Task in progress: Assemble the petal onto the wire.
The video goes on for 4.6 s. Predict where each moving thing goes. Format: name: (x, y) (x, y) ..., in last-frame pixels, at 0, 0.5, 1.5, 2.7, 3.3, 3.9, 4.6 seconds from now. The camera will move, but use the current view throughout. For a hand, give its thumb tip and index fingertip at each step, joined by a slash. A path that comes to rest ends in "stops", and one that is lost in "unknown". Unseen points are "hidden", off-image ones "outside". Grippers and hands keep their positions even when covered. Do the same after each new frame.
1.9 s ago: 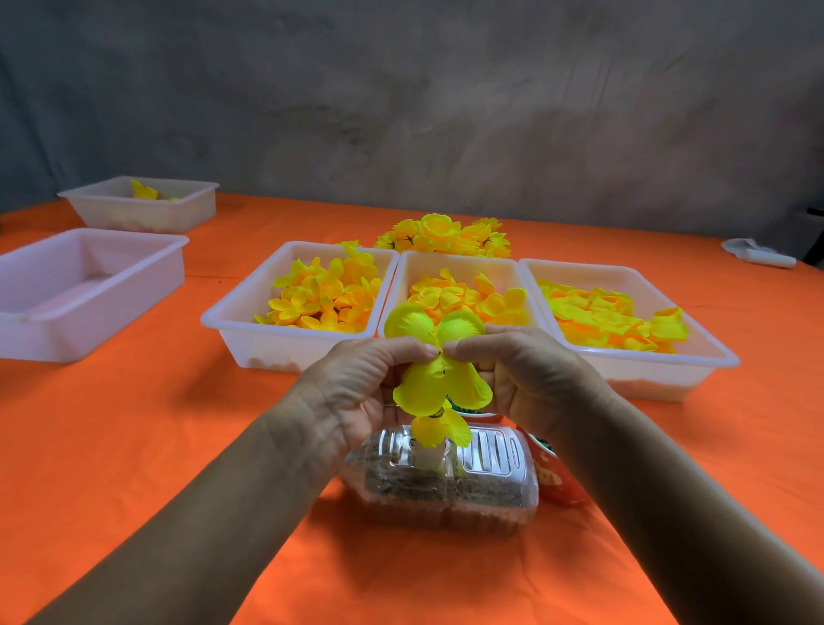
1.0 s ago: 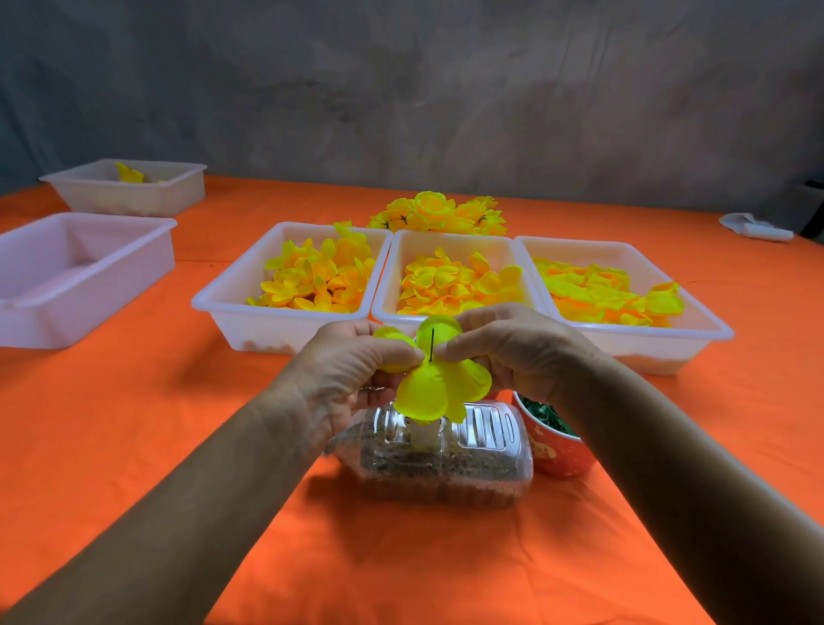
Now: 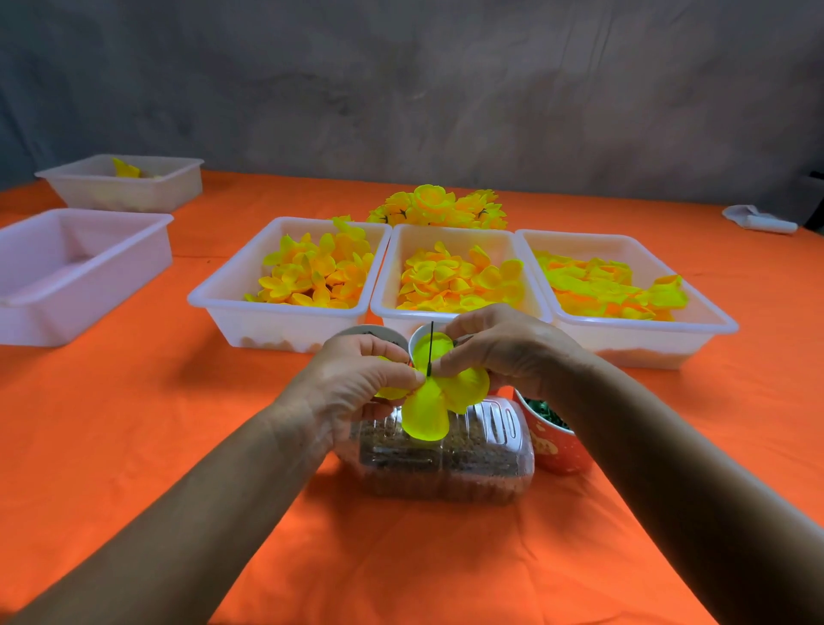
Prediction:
yellow rounded petal layer: (433, 387) (429, 389) (434, 395) (433, 395) (433, 394) (436, 399) (427, 408)
yellow rounded petal layer: hidden hidden hidden (506, 259) (495, 247) (480, 296) (452, 262)
left hand: (427, 378)/(414, 358) (422, 385)/(405, 359) (445, 385)/(433, 373) (440, 382)/(430, 375) (440, 383)/(432, 374) (438, 384)/(433, 370) (416, 239)/(435, 296)
right hand: (429, 375)/(434, 351) (440, 377)/(426, 360) (499, 302)/(503, 296) (506, 274)/(502, 277) (494, 262)/(489, 266) (471, 308)/(471, 297) (447, 275)/(454, 251)

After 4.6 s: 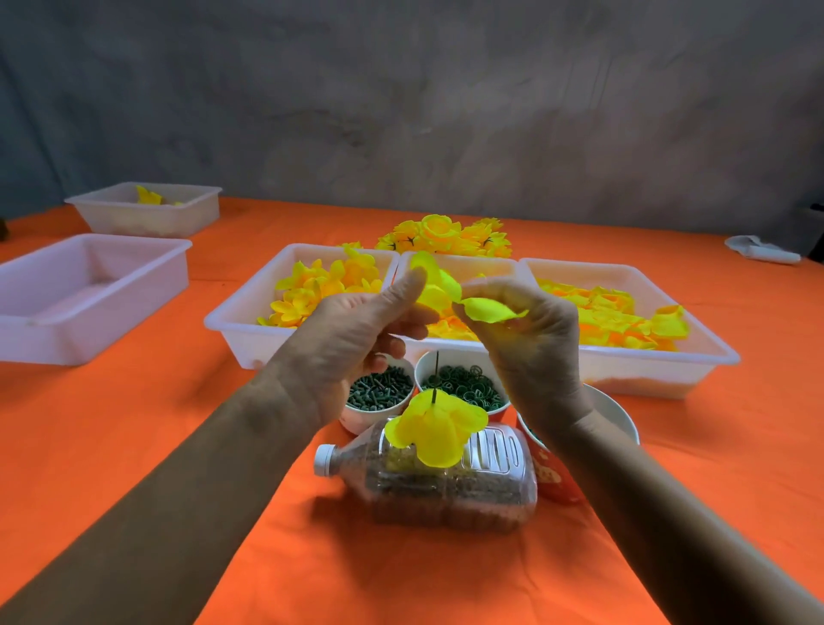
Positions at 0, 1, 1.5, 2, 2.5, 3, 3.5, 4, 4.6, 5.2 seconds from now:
yellow rounded petal layer: (457, 295) (449, 312) (443, 342) (438, 356) (440, 356) (436, 365) (437, 379) (437, 395) (437, 411) (437, 413)
left hand: (424, 275)/(441, 326) (440, 310)/(444, 311) (442, 337)/(442, 332) (435, 355)/(441, 360) (439, 351)/(445, 358) (439, 360)/(438, 361) (433, 376)/(431, 369) (429, 390)/(424, 371) (424, 404)/(423, 382) (424, 405)/(419, 363)
right hand: (452, 306)/(459, 285) (469, 292)/(447, 302) (444, 349)/(433, 331) (439, 360)/(425, 352) (437, 348)/(438, 348) (433, 360)/(432, 360) (433, 378)/(441, 373) (433, 391)/(436, 386) (435, 404)/(436, 395) (432, 404)/(452, 351)

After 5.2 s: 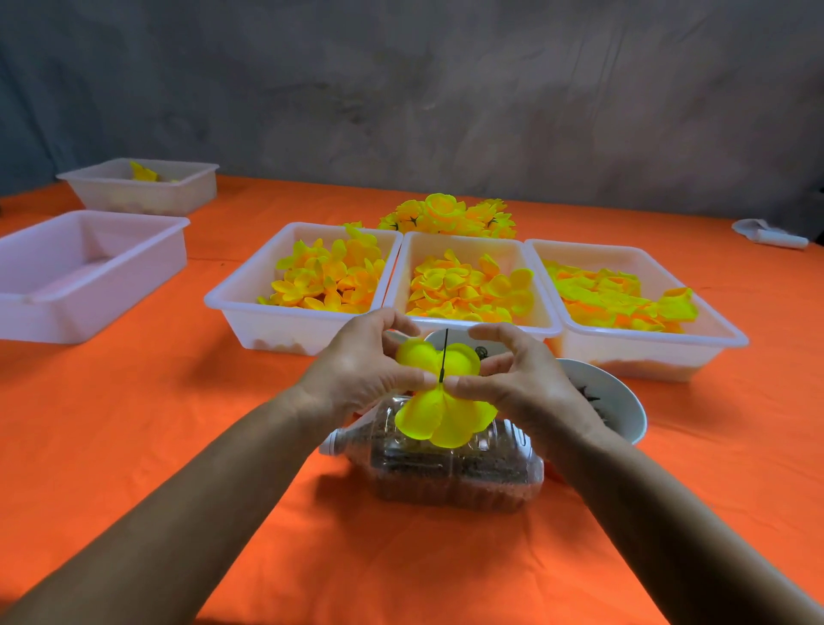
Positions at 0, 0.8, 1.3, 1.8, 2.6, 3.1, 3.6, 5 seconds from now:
yellow rounded petal layer: (444, 393) (441, 409) (446, 409) (457, 402) (454, 398) (449, 403) (447, 405) (453, 409)
yellow pointed petal layer: hidden hidden hidden hidden (588, 275) (598, 255) (515, 296) (449, 312)
left hand: (431, 384)/(426, 342) (455, 386)/(446, 376) (452, 389)/(440, 387) (450, 387)/(439, 388) (448, 385)/(435, 385) (443, 390)/(433, 386) (447, 387)/(440, 379) (452, 306)/(445, 304)
right hand: (439, 384)/(460, 331) (435, 379)/(444, 378) (445, 378)/(445, 381) (586, 302)/(582, 300) (601, 283)/(603, 275) (609, 253)/(606, 246) (517, 300)/(513, 268) (438, 313)/(448, 307)

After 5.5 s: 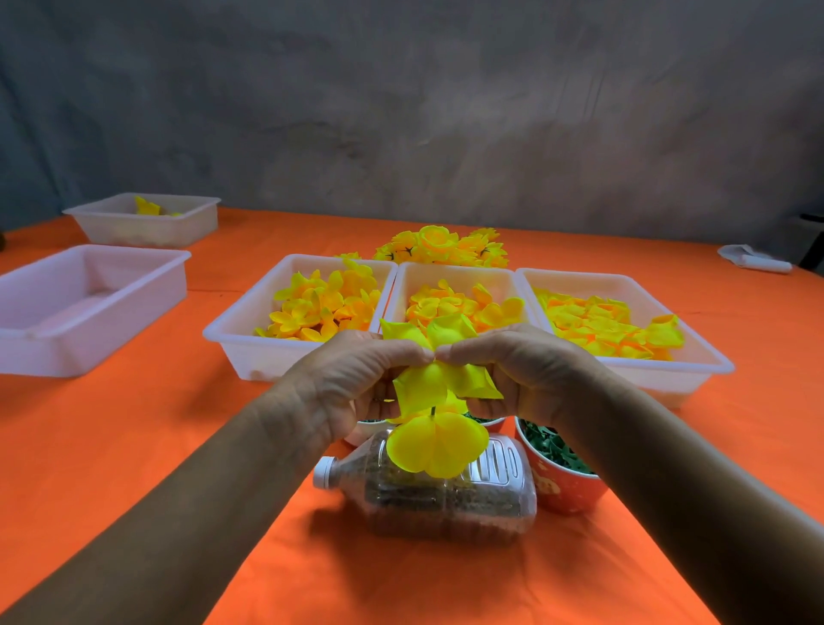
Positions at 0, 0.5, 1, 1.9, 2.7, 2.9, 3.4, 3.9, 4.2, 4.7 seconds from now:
yellow pointed petal layer: (438, 360) (438, 372) (438, 386) (437, 406) (435, 420) (436, 425) (441, 424) (440, 432) stops
left hand: (434, 360)/(429, 359) (435, 371)/(437, 377) (435, 382)/(435, 372) (423, 395)/(418, 378) (423, 415)/(419, 392) (425, 419)/(417, 391) (435, 408)/(441, 406) (444, 419)/(435, 412) stops
right hand: (427, 360)/(435, 358) (430, 370)/(432, 368) (436, 387)/(440, 379) (434, 399)/(438, 388) (434, 416)/(446, 400) (432, 416)/(436, 394) (441, 407)/(446, 395) (449, 421)/(456, 412) (468, 424)/(475, 421) (595, 347)/(602, 329)

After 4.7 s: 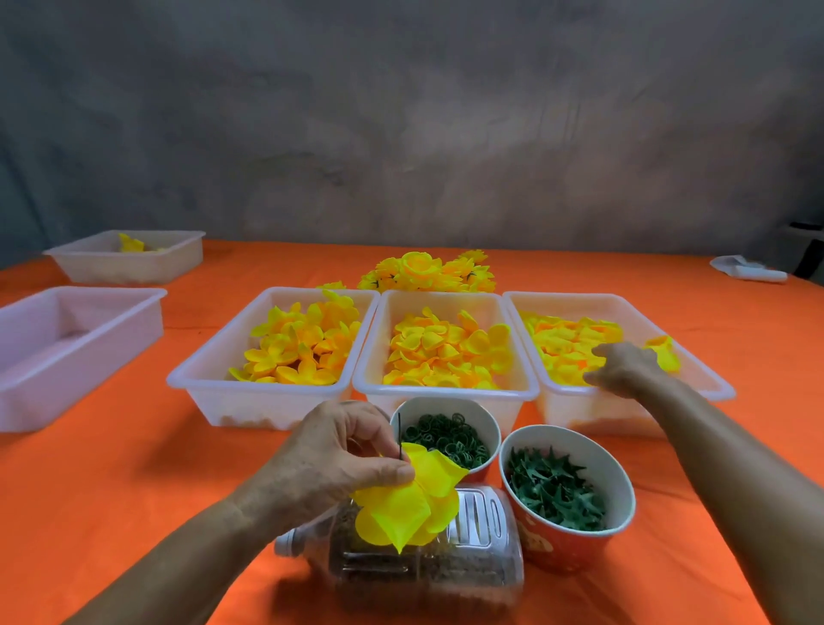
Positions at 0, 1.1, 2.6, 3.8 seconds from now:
yellow pointed petal layer: (411, 491) (406, 495) (364, 505) (364, 505)
yellow pointed petal layer: hidden (580, 335) (405, 373) (401, 359)
left hand: (417, 477)/(403, 470) (416, 481)/(401, 472) (383, 339)/(386, 361) (392, 351)/(402, 349)
right hand: (586, 374)/(593, 354) (580, 339)/(580, 335) (403, 375)/(387, 364) (411, 356)/(403, 352)

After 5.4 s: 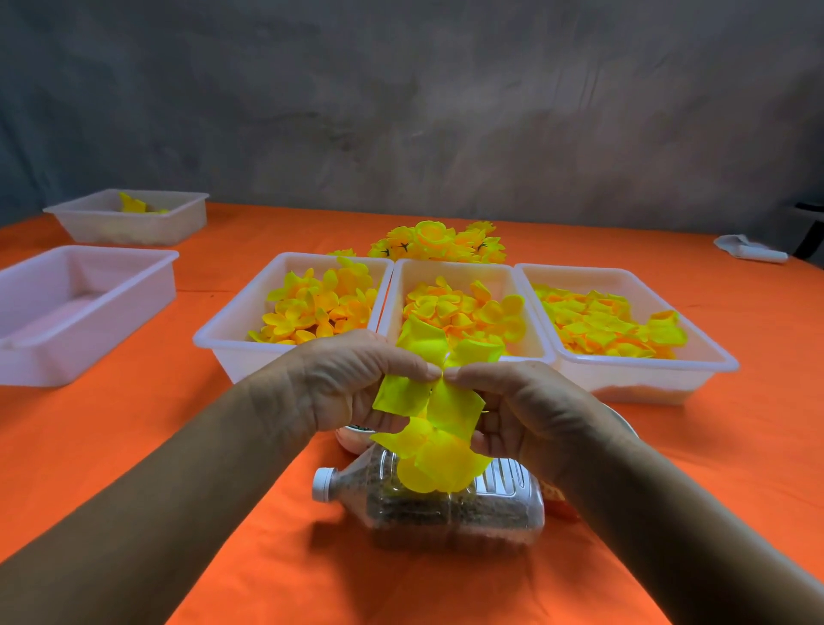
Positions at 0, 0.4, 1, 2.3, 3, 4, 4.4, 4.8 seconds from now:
yellow pointed petal layer: (439, 376) (440, 377) (441, 377) (440, 382) (437, 385) (439, 402) (442, 406) (440, 412)
right hand: (434, 378)/(436, 377) (436, 380)/(436, 380) (431, 382)/(429, 375) (439, 384)/(438, 381) (449, 374)/(459, 345) (445, 386)/(449, 407) (442, 414)/(438, 419) (440, 419)/(453, 426)

